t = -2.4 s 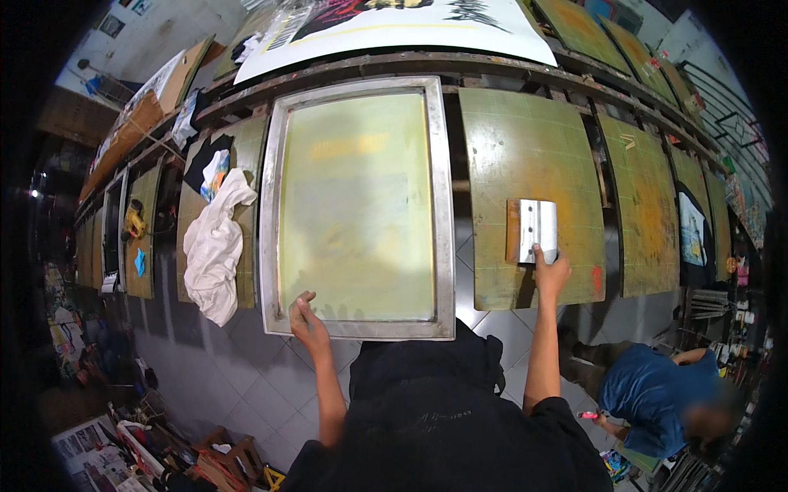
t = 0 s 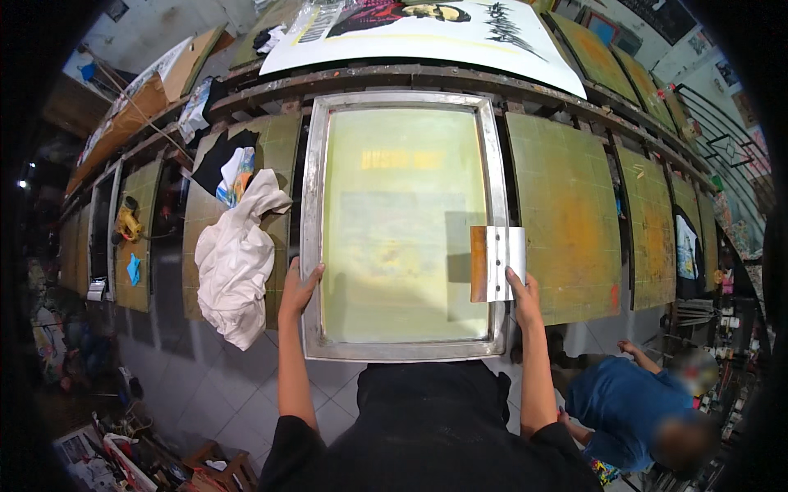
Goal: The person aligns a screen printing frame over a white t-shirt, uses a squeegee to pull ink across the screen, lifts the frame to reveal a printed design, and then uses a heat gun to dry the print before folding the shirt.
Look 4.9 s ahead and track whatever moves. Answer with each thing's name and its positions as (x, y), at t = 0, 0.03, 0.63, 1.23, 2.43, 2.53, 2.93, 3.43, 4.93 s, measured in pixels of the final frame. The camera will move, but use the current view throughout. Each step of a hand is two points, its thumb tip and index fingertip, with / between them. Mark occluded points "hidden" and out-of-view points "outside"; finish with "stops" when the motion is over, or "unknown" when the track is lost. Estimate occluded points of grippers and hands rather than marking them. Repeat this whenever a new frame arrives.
aluminium screen frame with green mesh: (405, 224) (402, 224) (440, 209) (593, 237) (583, 243) (581, 242) (576, 239) (574, 226) (574, 226)
metal-handled squeegee: (499, 263) (495, 264) (530, 272) (618, 279) (612, 267) (605, 266) (591, 258) (590, 260) (600, 266)
left hand: (320, 265)/(310, 258) (320, 267)/(308, 258) (341, 270)/(323, 252) (505, 277)/(489, 258) (517, 268)/(496, 268) (514, 267)/(494, 268) (517, 264)/(492, 262) (485, 293)/(475, 284) (325, 313)/(328, 311)
right hand: (507, 271)/(502, 269) (505, 271)/(501, 270) (537, 282)/(535, 276) (620, 287)/(616, 283) (616, 273)/(614, 272) (610, 271)/(609, 271) (595, 263)/(602, 260) (596, 263)/(606, 259) (441, 287)/(441, 264)

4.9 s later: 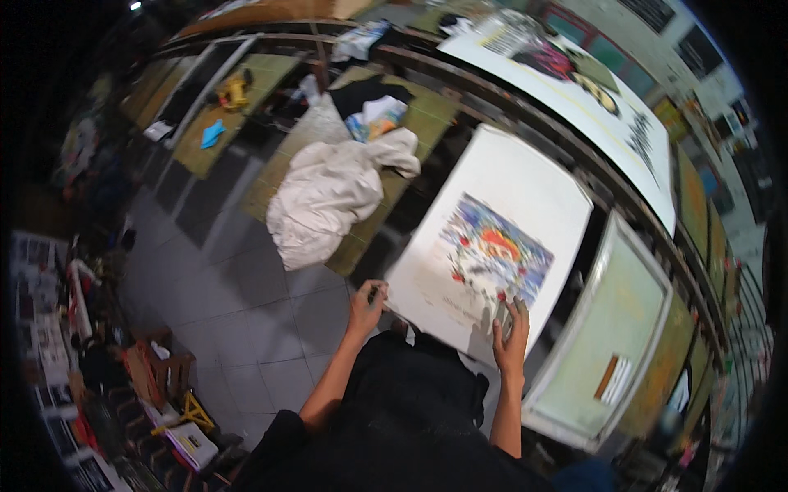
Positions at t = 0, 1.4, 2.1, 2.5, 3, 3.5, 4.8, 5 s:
yellow heat gun: (234, 90) (234, 90) (218, 89) (197, 100) (276, 178) (435, 291) (483, 207) (475, 205)
left hand: (383, 287)/(385, 287) (178, 188)/(190, 189) (192, 114)/(199, 109) (195, 124)/(201, 100) (276, 226)/(289, 168) (403, 295)/(428, 269) (465, 243)/(473, 235) (462, 249)/(468, 237)
right hand: (495, 322)/(507, 304) (249, 105)/(264, 90) (224, 112)/(234, 111) (216, 142)/(229, 137) (310, 234)/(312, 224) (425, 317)/(425, 312) (461, 226)/(465, 222) (456, 228)/(458, 229)

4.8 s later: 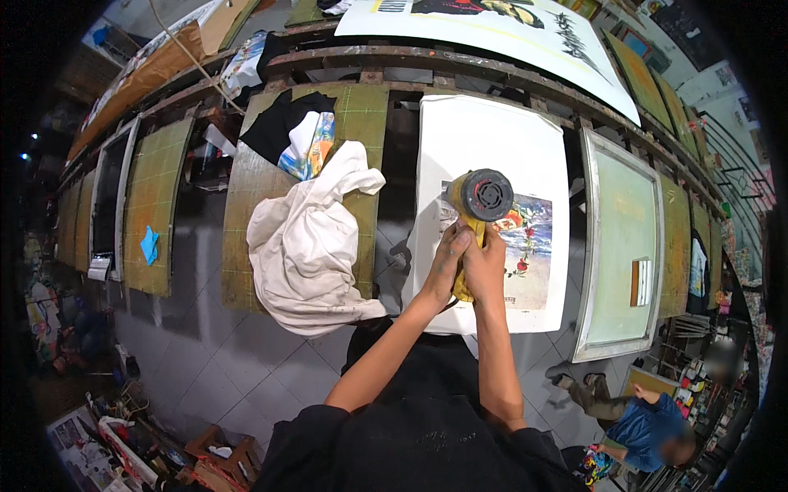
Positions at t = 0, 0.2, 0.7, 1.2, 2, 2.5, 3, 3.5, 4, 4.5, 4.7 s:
yellow heat gun: (478, 202) (469, 204) (474, 253) (474, 322) (498, 261) (493, 188) (489, 225) (479, 312) (500, 330) (520, 215) (516, 195)
left hand: (469, 240)/(467, 221) (470, 248)/(463, 225) (468, 290)/(463, 267) (465, 351)/(462, 322) (483, 296)/(480, 271) (472, 229)/(484, 226) (478, 268)/(479, 250) (454, 335)/(466, 318) (483, 354)/(481, 327) (508, 255)/(501, 234) (507, 239)/(500, 221)
right hand: (460, 227)/(459, 218) (455, 231)/(454, 228) (457, 281)/(457, 270) (455, 345)/(459, 334) (477, 286)/(476, 275) (477, 215)/(475, 215) (473, 251)/(471, 252) (461, 340)/(463, 325) (478, 350)/(482, 337) (505, 235)/(503, 235) (505, 218)/(504, 221)

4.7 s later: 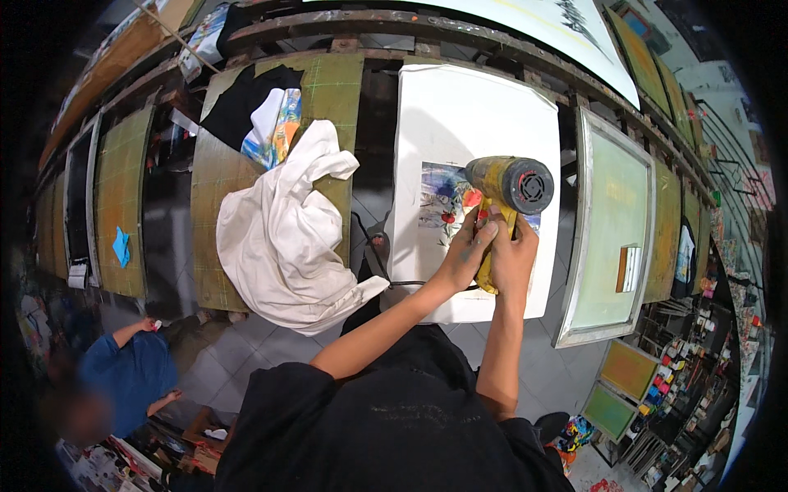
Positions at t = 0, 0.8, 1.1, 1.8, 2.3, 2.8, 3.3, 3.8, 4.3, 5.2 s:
yellow heat gun: (510, 188) (496, 267) (500, 297) (526, 213) (527, 206) (539, 267) (530, 283) (545, 211) (562, 225) (538, 298)
left hand: (495, 230)/(487, 206) (486, 308)/(482, 280) (486, 337)/(480, 307) (510, 252)/(498, 231) (511, 240)/(504, 225) (530, 306)/(515, 277) (526, 322)/(509, 296) (545, 256)/(522, 232) (561, 255)/(536, 242) (536, 336)/(509, 307)
right hand: (494, 210)/(492, 211) (487, 301)/(482, 293) (488, 332)/(485, 321) (512, 244)/(507, 236) (513, 230)/(513, 227) (533, 298)/(529, 290) (530, 318)/(523, 313) (543, 242)/(538, 239) (557, 254)/(556, 243) (535, 337)/(534, 321)

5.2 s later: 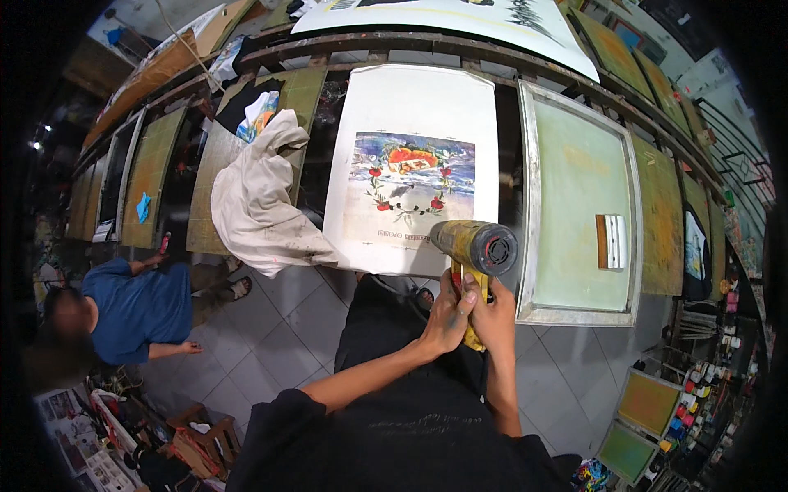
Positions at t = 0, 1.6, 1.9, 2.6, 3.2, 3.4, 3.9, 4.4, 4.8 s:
yellow heat gun: (473, 248) (402, 169) (435, 202) (357, 180) (215, 220) (197, 219) (177, 195) (181, 169) (177, 165)
left hand: (473, 292)/(453, 271) (373, 195)/(375, 175) (418, 241)/(406, 206) (368, 261)/(301, 209) (193, 270)/(167, 250) (171, 256)/(157, 243) (156, 220)/(146, 210) (157, 200)/(154, 185) (154, 195)/(150, 181)
right hand: (468, 288)/(470, 274) (366, 190)/(375, 182) (402, 225)/(411, 218) (341, 234)/(336, 226) (216, 264)/(219, 263) (198, 251)/(199, 253) (170, 212)/(172, 215) (161, 190)/(166, 191) (161, 186)/(167, 186)

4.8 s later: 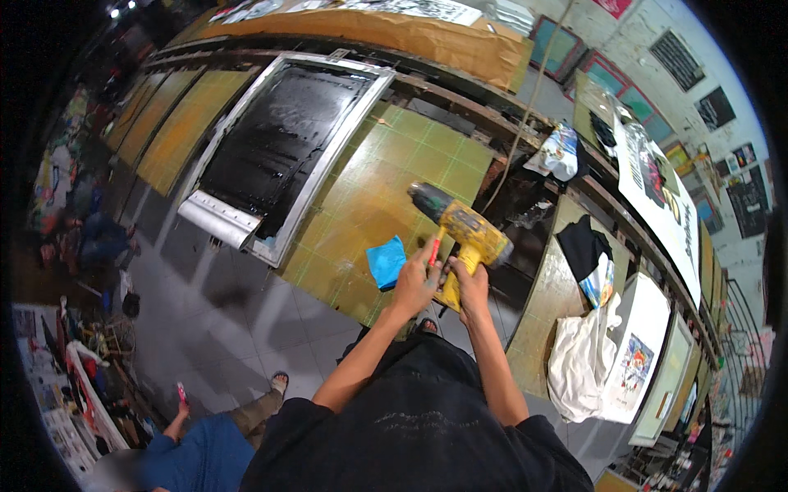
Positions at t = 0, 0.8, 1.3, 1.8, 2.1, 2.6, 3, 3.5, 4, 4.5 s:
yellow heat gun: (462, 229) (412, 181) (401, 173) (443, 204) stops
crumpled white cloth: (581, 363) (581, 363) (581, 363) (581, 363) (581, 363) (564, 348) (571, 338) (576, 354) stops
white t-shirt with colourful print: (637, 351) (637, 351) (637, 351) (637, 351) (637, 351) (637, 351) (637, 351) (637, 351) (620, 351) (625, 360)
left hand: (436, 264)/(433, 234) (395, 209)/(392, 183) (386, 197)/(377, 184) (422, 186)/(395, 169) (588, 344)/(593, 331) (568, 411)/(581, 396) (561, 369)/(562, 359) (585, 402)/(588, 397) (563, 390)/(557, 387) (555, 397)/(552, 391)
right hand: (451, 258)/(453, 258) (407, 203)/(423, 217) (465, 269)/(472, 248) (557, 428)/(559, 419) (589, 435)/(589, 427) (615, 431)/(606, 426) (612, 411)/(604, 405) (614, 408)/(608, 403) (617, 408)/(610, 402) (624, 415)/(618, 413)

